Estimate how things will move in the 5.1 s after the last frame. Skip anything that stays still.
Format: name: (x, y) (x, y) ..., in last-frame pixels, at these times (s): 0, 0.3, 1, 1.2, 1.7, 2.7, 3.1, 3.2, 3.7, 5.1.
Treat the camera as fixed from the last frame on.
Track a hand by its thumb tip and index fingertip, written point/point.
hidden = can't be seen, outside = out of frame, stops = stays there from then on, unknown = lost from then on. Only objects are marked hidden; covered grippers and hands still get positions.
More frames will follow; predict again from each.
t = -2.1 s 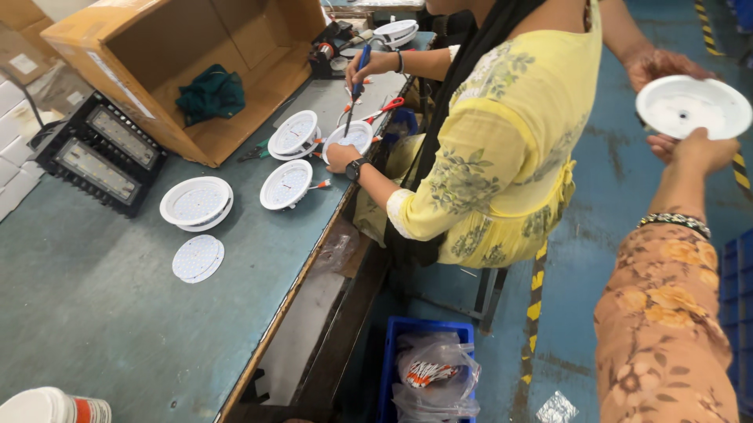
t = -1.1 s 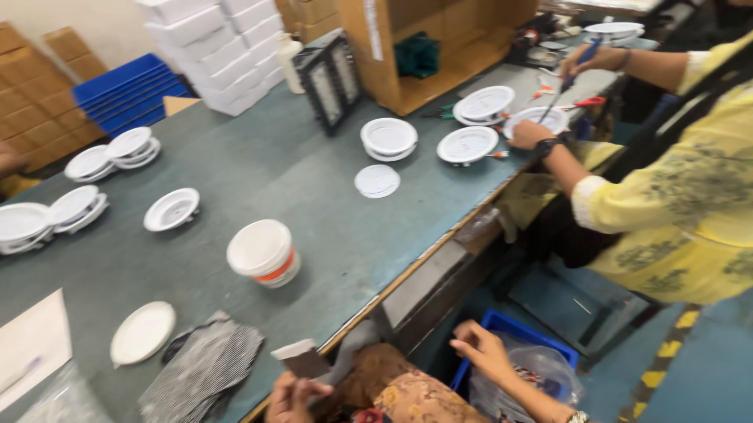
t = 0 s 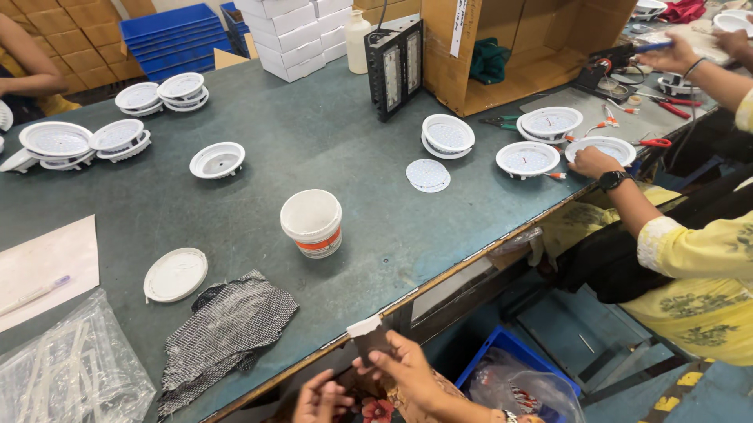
flat metal paste scraper: (371, 340) (408, 270) (389, 241) (399, 236) (412, 253) (403, 240) (406, 249) (403, 258) (332, 292) hidden
white round lamp housing: (218, 161) (218, 161) (218, 161) (218, 161) (218, 161) (276, 287) (336, 302) (339, 302) stops
left hand: (329, 381)/(327, 369) (264, 342)/(264, 332) (251, 337)/(248, 330) (242, 319)/(246, 313) (253, 178)/(238, 159) (278, 325)/(273, 308) (339, 344)/(333, 323) (318, 323)/(303, 305) (316, 297)/(312, 294) (308, 296)/(305, 292)
right hand: (374, 351)/(368, 344) (412, 287)/(409, 285) (392, 250)/(393, 250) (405, 244)/(403, 243) (401, 246)/(407, 250) (412, 246)/(408, 248) (414, 249)/(410, 251) (408, 257)/(406, 257) (348, 298)/(335, 291) (321, 221)/(315, 221)

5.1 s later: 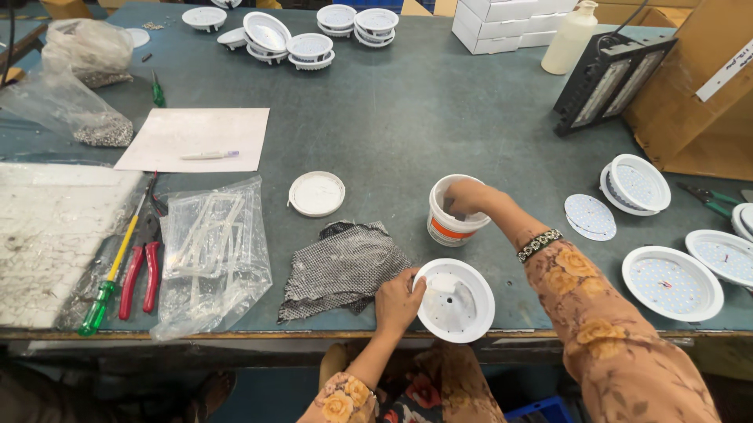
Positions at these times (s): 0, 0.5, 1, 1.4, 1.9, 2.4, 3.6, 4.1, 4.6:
flat metal paste scraper: hidden (464, 205) (481, 195) (486, 278) (464, 293) (463, 317) (481, 295) (468, 299) (454, 287)
right hand: (456, 209)/(448, 205) (463, 201)/(458, 201) (487, 197)/(478, 188) (506, 292)/(490, 277) (489, 307)/(472, 294) (480, 341)/(464, 321) (493, 305)/(480, 293) (487, 310)/(470, 301) (474, 296)/(458, 287)

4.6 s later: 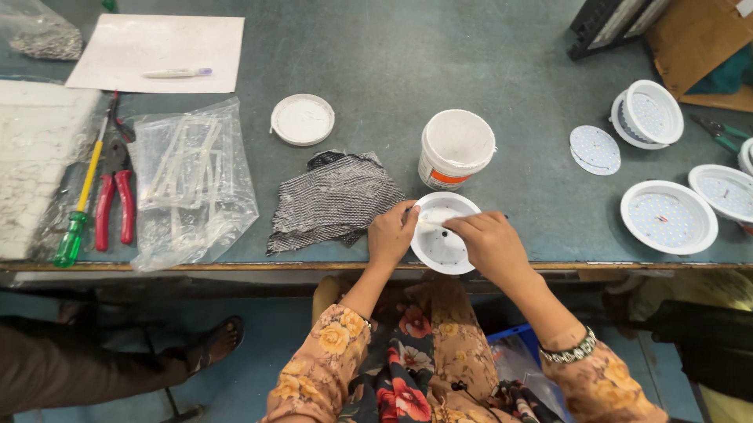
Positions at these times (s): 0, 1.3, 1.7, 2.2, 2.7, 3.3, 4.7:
flat metal paste scraper: (445, 223) (438, 216) (423, 241) (473, 243) (474, 233) (460, 231) (466, 225)
left hand: (417, 209)/(415, 204) (417, 208)/(416, 205) (415, 207)/(415, 205) (416, 208)/(416, 206) (423, 229)/(416, 223) (424, 227)/(419, 221) (432, 252)/(420, 251)
right hand: (466, 233)/(449, 224) (447, 225)/(438, 218) (447, 256)/(425, 242) (494, 255)/(484, 243) (486, 238)/(480, 228) (473, 239)/(463, 231) (486, 241)/(471, 230)

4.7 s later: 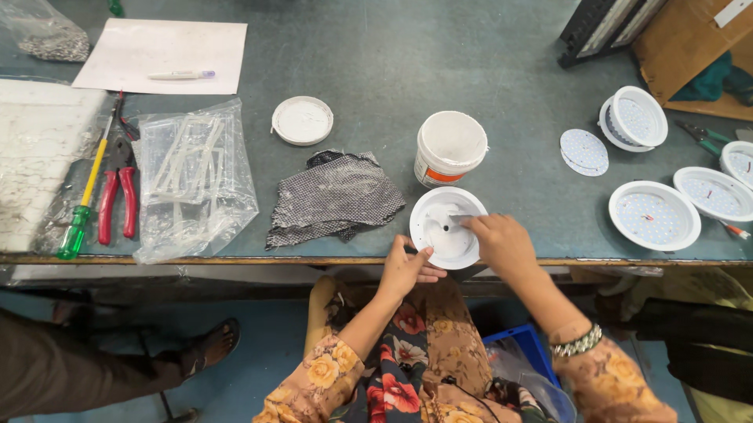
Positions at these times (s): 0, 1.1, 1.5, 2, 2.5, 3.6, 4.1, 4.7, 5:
flat metal paste scraper: (461, 220) (471, 234) (461, 233) (553, 218) (571, 208) (534, 232) (518, 137) (467, 135) (473, 142)
round white LED circuit plate: (584, 152) (584, 152) (584, 152) (584, 152) (584, 152) (595, 158) (370, 158) (431, 177) (433, 176)
left hand: (429, 246)/(418, 246) (431, 246)/(421, 247) (431, 246)/(421, 246) (429, 243)/(424, 246) (437, 243)/(417, 230) (608, 176)/(635, 130) (341, 137)/(357, 134) (406, 160)/(421, 161) (409, 161)/(423, 160)
right hand: (480, 234)/(466, 224) (491, 243)/(474, 230) (467, 254)/(456, 238) (565, 218)/(564, 212) (583, 209)/(582, 205) (550, 222)/(543, 219) (533, 140)/(529, 133) (468, 132)/(462, 129) (476, 142)/(472, 135)

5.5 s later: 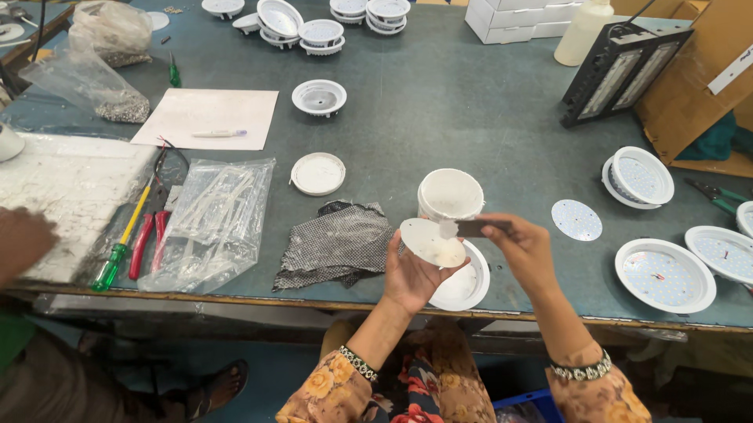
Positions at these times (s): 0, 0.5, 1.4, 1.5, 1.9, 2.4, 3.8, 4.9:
flat metal paste scraper: (471, 228) (441, 277) (458, 321) (461, 301) (456, 320) (490, 291) (449, 313) (478, 302)
round white LED circuit plate: (432, 242) (431, 256) (436, 286) (439, 289) (434, 281) (459, 312) (448, 310) (454, 314)
left hand: (396, 229)/(430, 217) (392, 243)/(429, 225) (413, 292)/(425, 239) (414, 295)/(430, 242) (411, 281)/(420, 238) (431, 302)/(450, 266) (428, 310)/(445, 268) (445, 325)/(450, 268)
right hand: (485, 232)/(480, 220) (474, 300)/(455, 290) (497, 325)/(484, 318) (499, 316)/(488, 309) (493, 334)/(482, 331) (516, 297)/(510, 292) (470, 340)/(465, 325) (483, 307)/(485, 297)

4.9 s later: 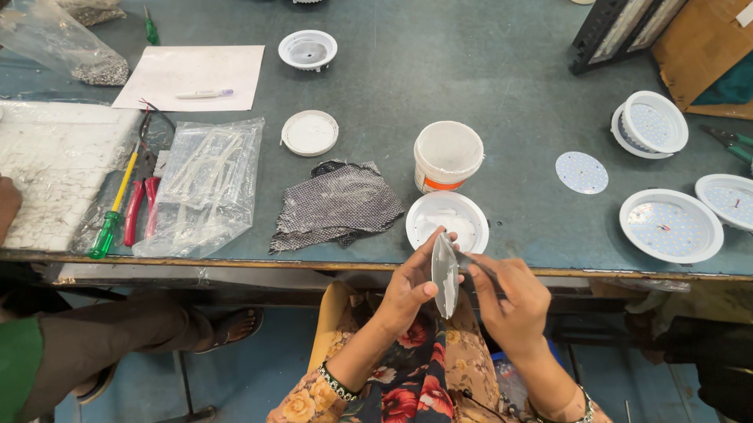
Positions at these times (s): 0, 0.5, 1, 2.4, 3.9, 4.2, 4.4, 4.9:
flat metal paste scraper: (469, 261) (448, 266) (430, 261) (429, 278) (465, 151) (468, 150) (474, 146) (468, 159)
round white LED circuit plate: (445, 274) (442, 267) (435, 261) (429, 263) (437, 199) stops
left hand: (434, 285)/(442, 228) (425, 266)/(437, 226) (409, 256)/(431, 218) (411, 267)/(422, 220) (416, 184)/(437, 187) (412, 185)/(434, 187) (413, 185)/(434, 187) (412, 181)/(432, 180)
right hand: (474, 267)/(476, 256) (466, 286)/(459, 272) (461, 280)/(453, 271) (457, 292)/(451, 284) (466, 147)/(462, 143) (471, 147)/(468, 141) (478, 143)/(474, 136) (470, 155)/(469, 150)

